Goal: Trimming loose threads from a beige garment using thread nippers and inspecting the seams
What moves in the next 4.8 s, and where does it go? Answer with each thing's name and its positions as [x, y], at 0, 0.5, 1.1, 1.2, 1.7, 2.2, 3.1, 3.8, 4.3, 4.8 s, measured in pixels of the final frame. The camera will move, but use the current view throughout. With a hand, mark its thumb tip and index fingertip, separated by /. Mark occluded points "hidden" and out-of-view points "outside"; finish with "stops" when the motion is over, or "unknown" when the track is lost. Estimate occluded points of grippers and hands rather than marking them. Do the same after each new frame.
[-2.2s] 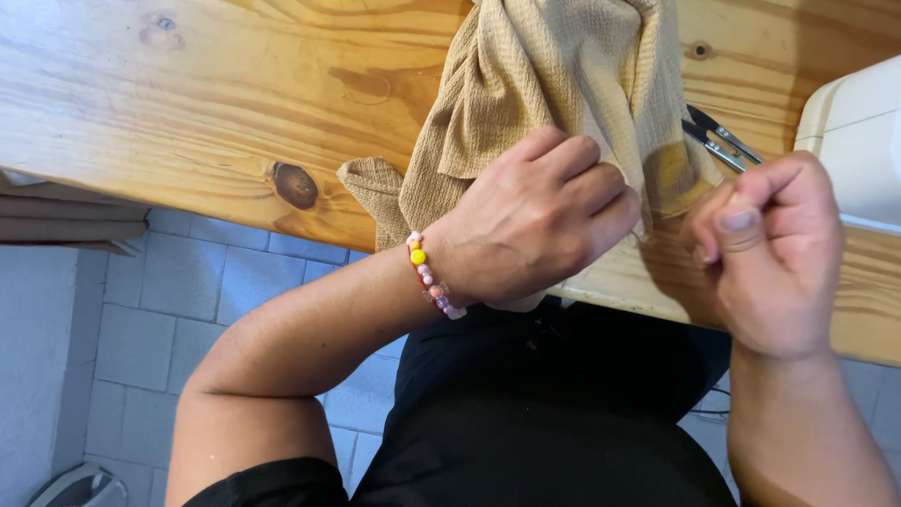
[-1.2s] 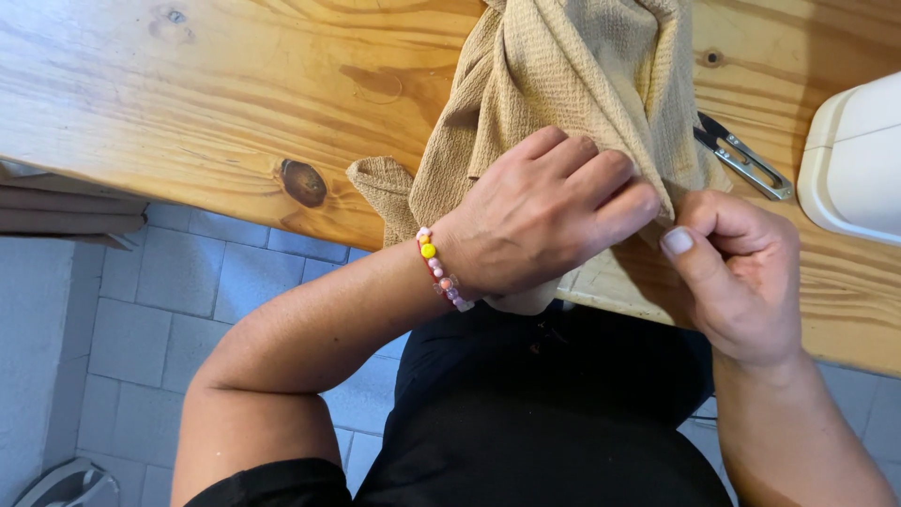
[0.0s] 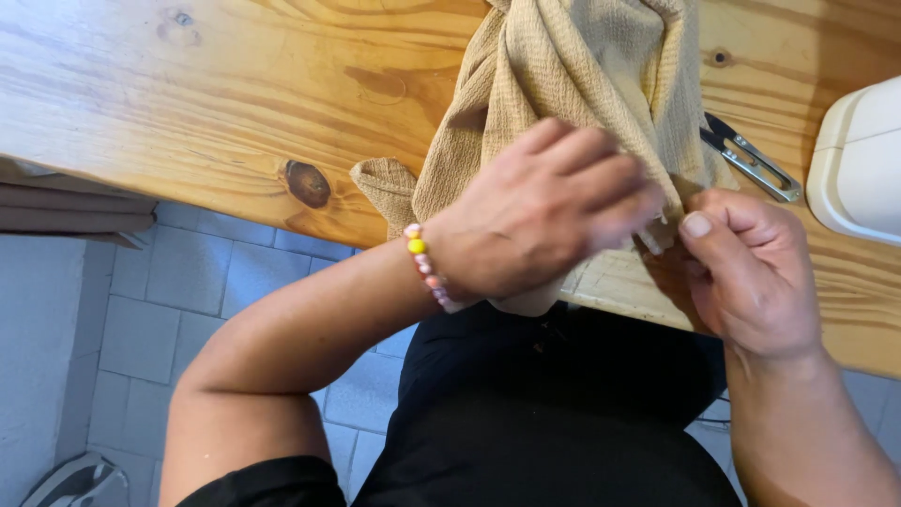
left hand: [630, 209]/[646, 192] [639, 191]/[626, 198] [599, 182]/[600, 173] [608, 192]/[591, 180] [574, 157]/[530, 174] [657, 187]/[645, 198] [603, 168]/[598, 167] [564, 194]/[572, 165] [647, 192]/[629, 198] [631, 193]/[631, 182]
right hand: [684, 213]/[713, 272] [707, 222]/[738, 271] [832, 183]/[776, 217] [828, 175]/[775, 209] [809, 177]/[771, 221] [805, 181]/[765, 227] [803, 180]/[764, 228] [820, 181]/[768, 227] [828, 201]/[784, 244] [683, 208]/[700, 249]

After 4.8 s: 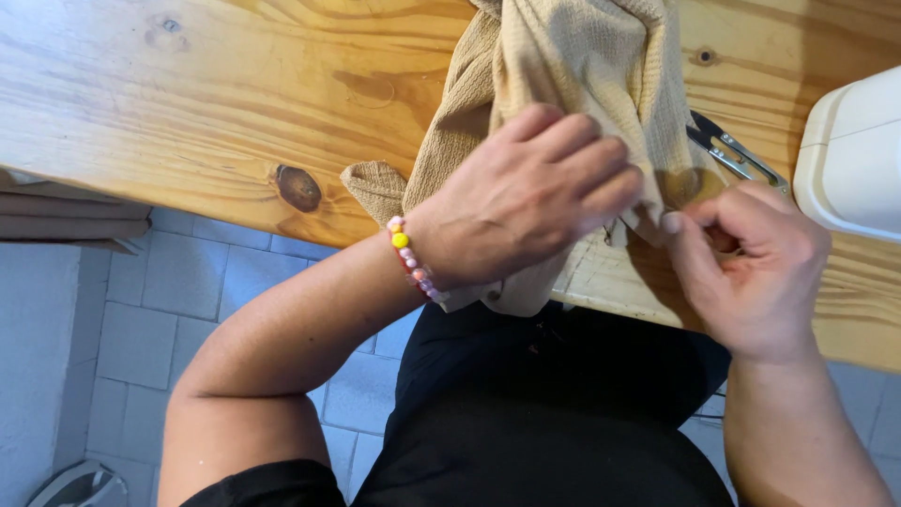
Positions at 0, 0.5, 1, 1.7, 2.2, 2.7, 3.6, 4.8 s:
left hand: [618, 195]/[617, 184] [583, 165]/[570, 180] [553, 151]/[530, 175] [554, 206]/[568, 199] [551, 170]/[537, 175] [617, 189]/[603, 190] [583, 159]/[569, 176] [505, 144]/[491, 114]
right hand: [670, 209]/[688, 249] [674, 205]/[720, 268] [694, 214]/[750, 267] [669, 202]/[724, 258] [669, 208]/[735, 261] [674, 206]/[737, 260] [681, 211]/[748, 261] [875, 182]/[832, 233]

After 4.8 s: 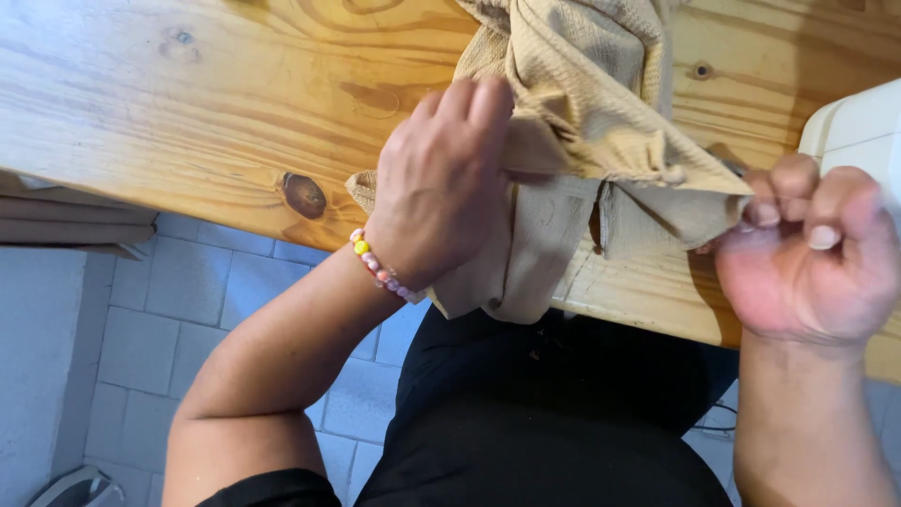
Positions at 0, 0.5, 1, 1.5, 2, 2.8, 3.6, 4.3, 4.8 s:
beige textured garment: [577, 124] [582, 141] [580, 120] [559, 121] [541, 135] [541, 128] [551, 136] [533, 128] [541, 121]
left hand: [508, 154]/[494, 125] [518, 24]/[473, 62] [557, 198]/[564, 173] [595, 171]/[573, 196] [531, 201]/[506, 212] [633, 192]/[624, 202] [546, 184]/[507, 202] [711, 231]/[696, 241] [656, 208]/[654, 223]
right hand: [867, 194]/[828, 243] outside/[854, 216] [813, 206]/[785, 258] [800, 202]/[792, 255] [736, 208]/[737, 256] [875, 212]/[844, 272] [844, 225]/[838, 275] [870, 242]/[841, 296] [883, 298]/[875, 315]

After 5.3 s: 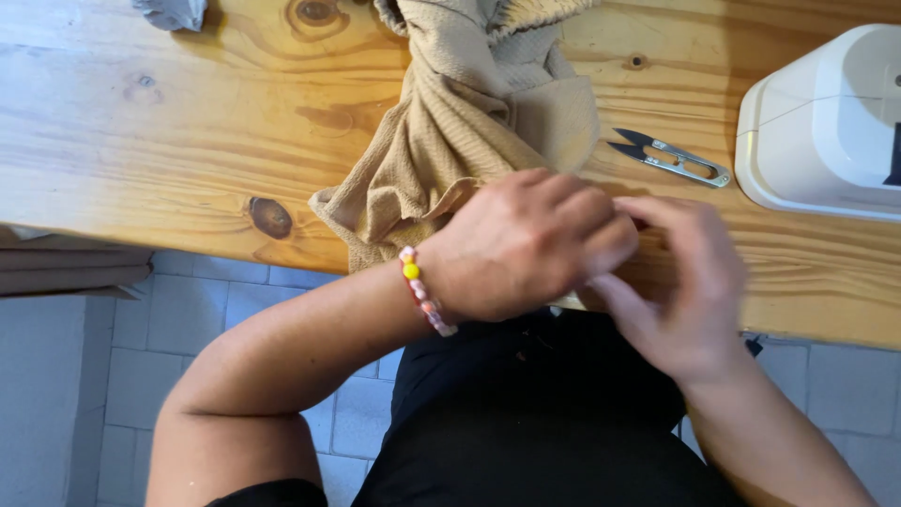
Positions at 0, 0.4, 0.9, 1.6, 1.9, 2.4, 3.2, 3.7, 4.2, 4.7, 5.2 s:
beige textured garment: [472, 127] [479, 136] [473, 146] [467, 141] [468, 141] [467, 145] [468, 141] [468, 140] [466, 140] [469, 140] [474, 136]
left hand: [615, 245]/[604, 236] [499, 201]/[495, 191] [525, 242]/[527, 222] [513, 224]/[520, 197] [539, 241]/[524, 235] [562, 245]/[542, 235] [571, 242]/[577, 238] [574, 235]/[580, 234] [567, 240]/[576, 235] [565, 228]/[562, 223] [568, 208]/[570, 162]
right hand: [602, 267]/[640, 212] [694, 199]/[656, 190] [674, 192]/[663, 190] [580, 235]/[588, 219] [602, 218]/[589, 227] [599, 231]/[593, 214] [587, 237]/[597, 245] [595, 237]/[605, 231] [599, 238]/[609, 238] [715, 244]/[724, 228] unknown

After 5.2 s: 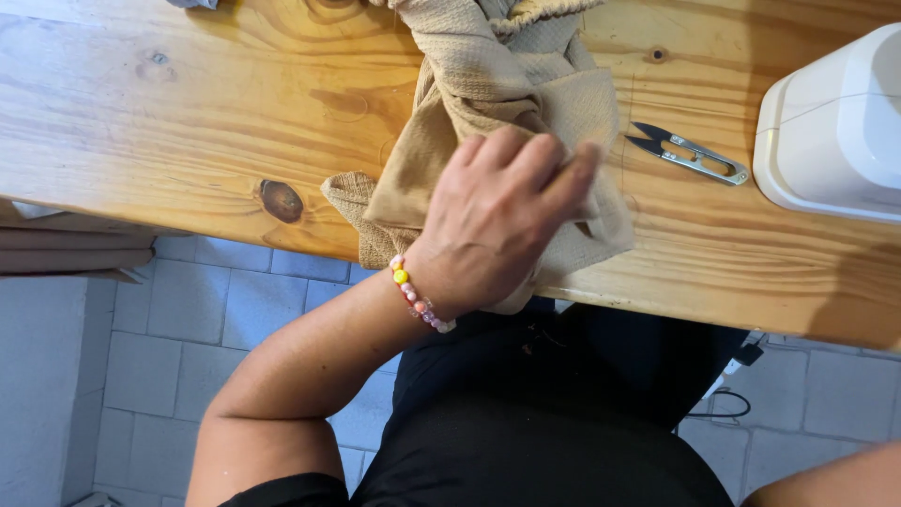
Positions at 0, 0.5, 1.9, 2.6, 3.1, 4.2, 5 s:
beige textured garment: [496, 120] [493, 129] [495, 117] [496, 117] [495, 119] [507, 141] [493, 148]
left hand: [588, 196]/[593, 149] [527, 218]/[558, 192] [608, 231]/[600, 228] [592, 233]/[588, 231] [610, 243]/[602, 252] [394, 154]/[399, 143] [395, 208]/[406, 193]

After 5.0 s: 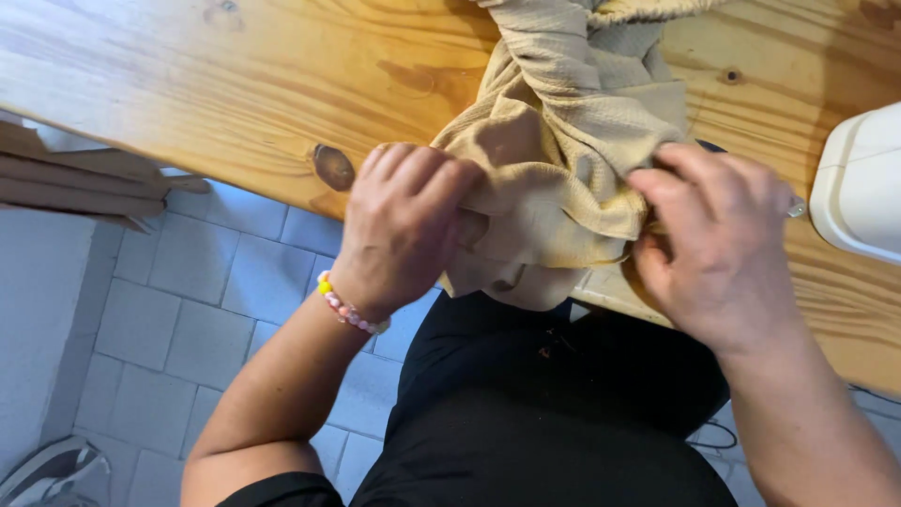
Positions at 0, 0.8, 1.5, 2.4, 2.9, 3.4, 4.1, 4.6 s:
beige textured garment: [563, 148] [625, 131] [710, 137] [634, 155] [642, 146] [625, 153] [619, 152] [614, 155]
left hand: [459, 193]/[473, 179] [539, 5]/outside [515, 88]/[526, 70] [434, 153]/[455, 150] [569, 359]/[654, 211] [587, 375]/[689, 237] [621, 369]/[713, 257] [644, 328]/[689, 271]
right hand: [646, 229]/[636, 177] outside/[885, 227] [838, 231]/[857, 201] [723, 299]/[679, 285] [765, 285]/[721, 284] [710, 303]/[676, 284] [757, 314]/[730, 309] [725, 308]/[709, 283]

